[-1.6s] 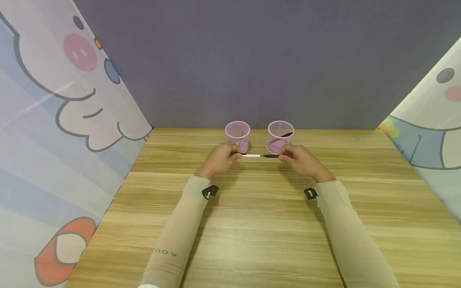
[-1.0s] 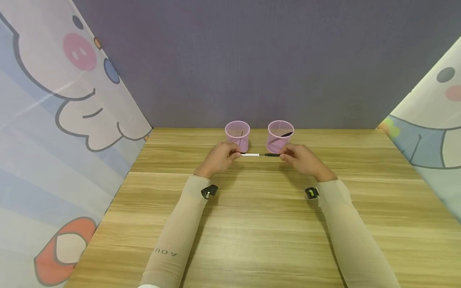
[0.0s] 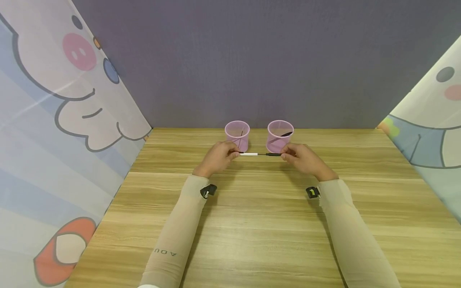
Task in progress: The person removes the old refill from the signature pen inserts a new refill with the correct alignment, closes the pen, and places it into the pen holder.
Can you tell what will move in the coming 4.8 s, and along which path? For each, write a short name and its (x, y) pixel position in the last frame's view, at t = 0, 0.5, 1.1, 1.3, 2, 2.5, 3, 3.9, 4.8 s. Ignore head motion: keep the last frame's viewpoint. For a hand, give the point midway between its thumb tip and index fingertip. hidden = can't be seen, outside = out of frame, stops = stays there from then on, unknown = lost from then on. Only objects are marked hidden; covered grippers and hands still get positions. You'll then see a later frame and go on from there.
white pen barrel: (248, 154) (247, 154) (246, 153) (245, 153) (244, 152) (244, 152) (247, 162) (251, 173) (249, 171)
left hand: (239, 155) (239, 155) (237, 154) (237, 154) (235, 154) (235, 154) (238, 162) (242, 175) (244, 167)

